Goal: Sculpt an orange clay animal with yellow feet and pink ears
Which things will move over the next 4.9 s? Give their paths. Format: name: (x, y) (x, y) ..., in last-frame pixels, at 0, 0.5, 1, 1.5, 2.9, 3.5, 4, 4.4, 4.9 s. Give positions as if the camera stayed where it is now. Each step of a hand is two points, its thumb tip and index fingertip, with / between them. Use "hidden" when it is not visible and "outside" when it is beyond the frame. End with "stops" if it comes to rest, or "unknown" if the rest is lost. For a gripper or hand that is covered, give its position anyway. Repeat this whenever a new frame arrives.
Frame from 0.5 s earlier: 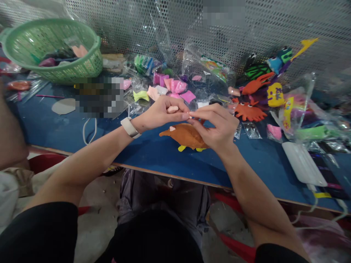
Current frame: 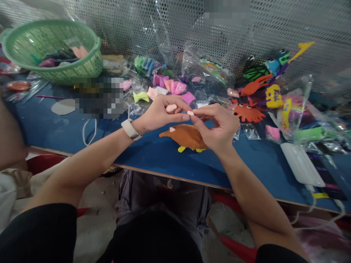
pale pink clay lump: (171, 107) (171, 107) (172, 109) (172, 109) (171, 110) (164, 103) (164, 107) stops
small pink clay ear: (190, 113) (191, 113) (192, 115) (191, 116) (192, 118) (178, 118) (181, 128) stops
left hand: (194, 122)/(189, 115) (195, 122)/(187, 115) (194, 121)/(188, 117) (196, 124)/(189, 119) (195, 116)/(188, 117) (177, 112)/(175, 112) (174, 115)/(172, 117) stops
right hand: (190, 114)/(189, 114) (191, 115)/(190, 113) (192, 117)/(190, 116) (190, 118)/(188, 116) (190, 117)/(186, 115) (178, 119)/(179, 122) (180, 129)/(184, 132) (178, 129)/(182, 131) (173, 130)/(183, 132)

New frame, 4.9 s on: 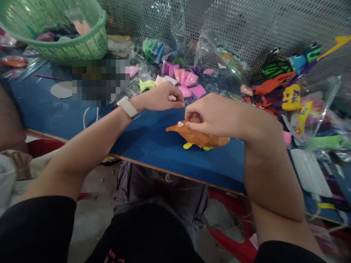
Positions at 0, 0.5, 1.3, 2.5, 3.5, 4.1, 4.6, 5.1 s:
pale pink clay lump: (172, 98) (176, 100) (176, 111) (183, 86) (191, 42) hidden hidden hidden
small pale pink clay piece: hidden hidden hidden hidden (267, 10) (238, 30) (222, 32) hidden
white clay packet: (216, 102) (216, 102) (216, 102) (216, 102) (216, 102) (216, 102) (216, 102) (216, 88)
left hand: (184, 109)/(179, 109) (190, 115)/(190, 115) (188, 122)/(192, 125) (195, 93)/(196, 64) (205, 45)/(191, 55) (238, 28)/(227, 25) (230, 37)/(216, 46) (181, 82)/(177, 84)
right hand: (181, 125)/(191, 127) (204, 128)/(203, 114) (193, 143)/(190, 117) (196, 120)/(195, 97) (195, 72)/(197, 29) (231, 13)/(228, 22) (218, 17)/(220, 26) unknown

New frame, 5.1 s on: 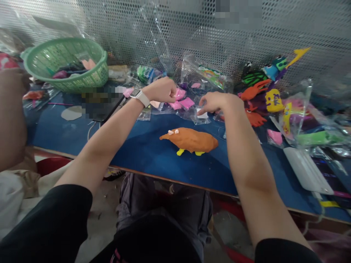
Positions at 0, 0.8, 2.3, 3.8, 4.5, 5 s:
small pale pink clay piece: hidden hidden hidden (184, 85) (208, 60) (194, 71)
white clay packet: (197, 101) (189, 79) (170, 86) (196, 98) stops
left hand: (172, 98)/(168, 100) (172, 102)/(173, 102) (174, 100)/(173, 102) (186, 78)/(180, 94) (175, 66)/(171, 81) (180, 60)/(170, 79)

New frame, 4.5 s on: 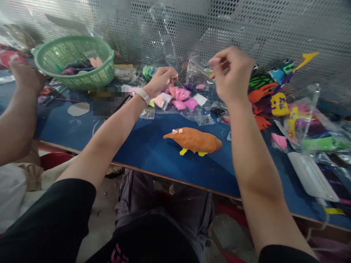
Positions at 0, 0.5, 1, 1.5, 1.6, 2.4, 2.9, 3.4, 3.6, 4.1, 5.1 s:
pale pink clay lump: hidden hidden hidden hidden (177, 71) (178, 65) (180, 69) (184, 59) (190, 48) (186, 49) (184, 48)
small pale pink clay piece: (214, 61) (200, 71) (201, 74) (196, 75) (198, 74) (198, 66) (198, 65) (209, 52) (219, 43) (217, 44) (219, 39)
left hand: (180, 67)/(176, 81) (186, 60)/(175, 79) (192, 62)/(192, 76) (196, 67)/(191, 77) (198, 69)/(192, 74) (204, 63)/(198, 64) (204, 66)/(198, 64) (214, 51)/(204, 54) (223, 42)/(213, 47) (216, 40)/(208, 50) (222, 38)/(210, 42)
right hand: (207, 59)/(205, 68) (186, 76)/(193, 71) (188, 74)/(194, 76) (189, 72)/(196, 74) (189, 71)/(195, 73) (196, 63)/(189, 66) (198, 64)/(190, 69) (208, 54)/(203, 54) (215, 46)/(213, 42) (209, 50)/(212, 42) (212, 45)/(212, 43)

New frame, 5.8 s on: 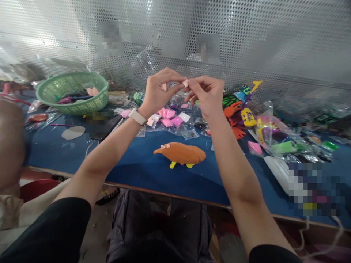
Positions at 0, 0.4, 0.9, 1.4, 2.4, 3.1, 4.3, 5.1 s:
left hand: (188, 85)/(184, 82) (187, 83)/(183, 82) (187, 80)/(181, 81) (184, 85)/(184, 84) (185, 83)/(180, 83) (184, 86)/(180, 83) (184, 78)/(182, 75) (183, 79)/(182, 80)
right hand: (187, 79)/(181, 86) (187, 80)/(183, 82) (185, 82)/(184, 81) (181, 84)/(185, 85) (181, 86)/(185, 80) (185, 84)/(183, 85) (181, 82)/(183, 79) (180, 82)/(182, 77)

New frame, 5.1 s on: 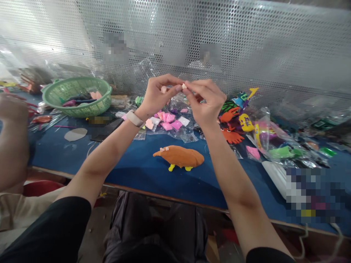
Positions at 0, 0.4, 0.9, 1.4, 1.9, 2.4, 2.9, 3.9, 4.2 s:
left hand: (182, 86)/(181, 87) (182, 85)/(180, 90) (180, 92)/(180, 98) (182, 92)/(181, 99) (183, 93)/(181, 100) (186, 95)/(181, 99) (185, 94)/(181, 100) (186, 94)/(182, 100) (187, 96)/(180, 100)
right hand: (179, 89)/(181, 84) (182, 91)/(181, 85) (176, 99)/(176, 86) (181, 95)/(177, 87) (180, 96)/(178, 90) (179, 97)/(179, 92) stops

